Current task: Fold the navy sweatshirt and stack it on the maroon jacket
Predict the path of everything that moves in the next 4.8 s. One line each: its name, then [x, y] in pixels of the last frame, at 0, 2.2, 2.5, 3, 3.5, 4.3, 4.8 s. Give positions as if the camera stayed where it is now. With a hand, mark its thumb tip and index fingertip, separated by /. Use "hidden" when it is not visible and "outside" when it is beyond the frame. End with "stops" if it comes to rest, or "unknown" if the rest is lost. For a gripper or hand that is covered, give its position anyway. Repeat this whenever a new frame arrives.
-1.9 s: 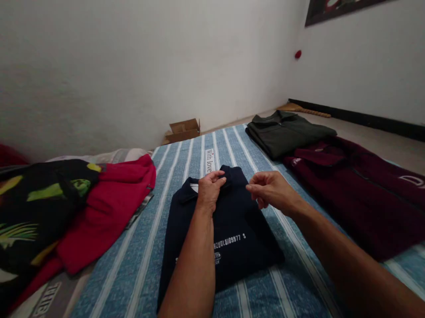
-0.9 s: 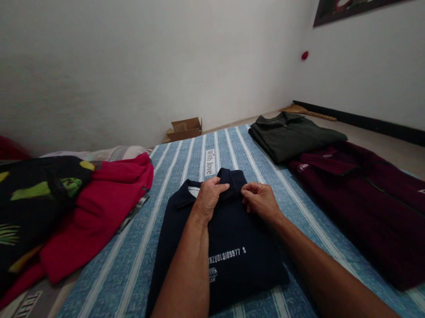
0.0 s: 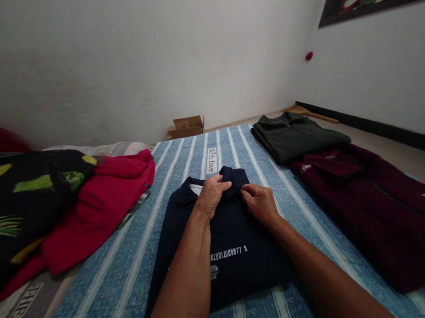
navy zip-neck sweatshirt: [222, 237] [222, 240] [223, 242] [220, 241] [223, 244] [220, 248] [220, 248]
left hand: [234, 183]/[231, 182] [228, 183]/[226, 174] [228, 183]/[227, 175] [224, 182]/[226, 175] [222, 183]/[227, 177] [228, 191]/[234, 182] [223, 233]/[218, 211]
right hand: [242, 191]/[238, 194] outside [237, 205]/[230, 205] stops

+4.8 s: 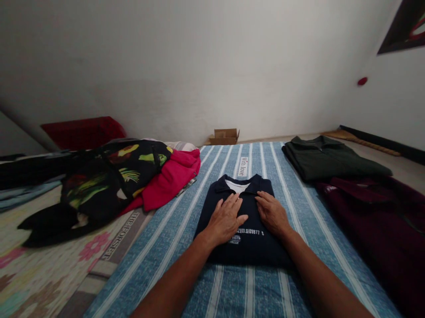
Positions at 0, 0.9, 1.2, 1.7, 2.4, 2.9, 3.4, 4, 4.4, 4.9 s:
left hand: [246, 216]/[244, 200] [247, 229]/[244, 210] [247, 230]/[246, 212] [248, 233]/[246, 215] [245, 234]/[237, 210] [246, 235]/[241, 213] [244, 235]/[241, 215] [246, 228]/[241, 208] [239, 242]/[237, 218] [235, 247]/[229, 220]
right hand: [259, 203]/[253, 198] [258, 205]/[255, 200] [253, 209]/[250, 200] [250, 217]/[247, 206] stops

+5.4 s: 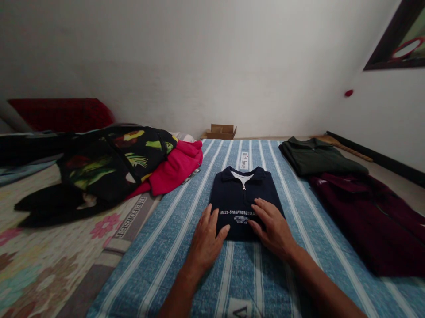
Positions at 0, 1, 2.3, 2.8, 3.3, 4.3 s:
navy zip-neck sweatshirt: [244, 202] [244, 202] [254, 190] [326, 182] [381, 199] [388, 202]
left hand: [225, 225]/[218, 209] [217, 190]/[215, 194] [229, 172]/[222, 174] [293, 163]/[284, 163] [344, 183]/[338, 185] [353, 195]/[351, 194]
right hand: [252, 222]/[250, 208] [272, 195]/[271, 197] [276, 182]/[273, 176] [353, 168]/[347, 161] [410, 187]/[404, 184] [415, 191]/[415, 194]

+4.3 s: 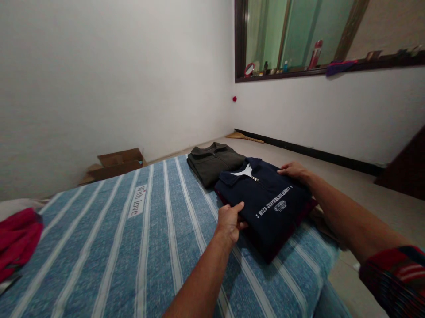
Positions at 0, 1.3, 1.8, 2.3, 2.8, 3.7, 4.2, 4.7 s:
left hand: [245, 203]/[244, 202] [259, 219]/[255, 217] [260, 223]/[257, 221] [260, 224]/[259, 224] [271, 235]/[271, 238] [272, 244]/[260, 239] [277, 253]/[265, 241] [278, 250]/[270, 241]
right hand: [278, 174]/[279, 176] [266, 182]/[264, 180] [265, 184]/[263, 183] [262, 183]/[263, 180] [262, 184]/[264, 182] stops

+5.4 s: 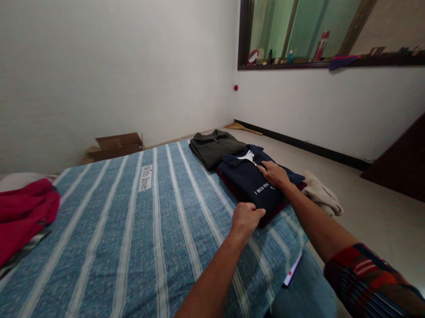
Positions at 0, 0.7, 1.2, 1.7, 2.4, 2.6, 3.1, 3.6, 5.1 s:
left hand: [263, 211]/[257, 219] [263, 211]/[258, 208] [263, 210]/[259, 210] [264, 213]/[258, 208] [263, 207]/[259, 207] [260, 203]/[257, 208] [255, 198]/[256, 210] [248, 195]/[252, 204] [158, 278]/[158, 284]
right hand: [258, 166]/[260, 166] [258, 166]/[260, 165] [258, 166]/[260, 165] [258, 167]/[260, 166] [259, 167]/[260, 165] [259, 168]/[260, 165] [259, 169]/[261, 166] [260, 170]/[261, 167] [118, 245]/[130, 246]

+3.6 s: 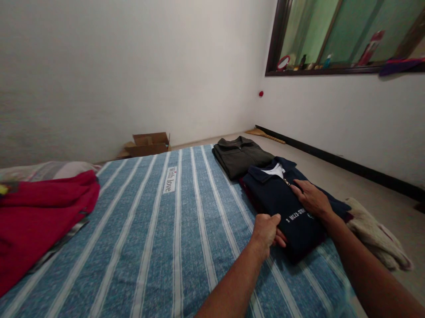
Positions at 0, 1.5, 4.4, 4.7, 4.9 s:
navy zip-neck sweatshirt: [287, 202] hidden hidden [173, 252] [173, 252]
black fruit-print garment: [7, 188] [7, 188] outside outside outside
left hand: [278, 215]/[283, 226] [178, 293]/[177, 301] unknown
right hand: [292, 186]/[292, 182] [145, 249]/[154, 249] [146, 255]/[150, 260] [158, 237]/[154, 242] [157, 247]/[154, 240]

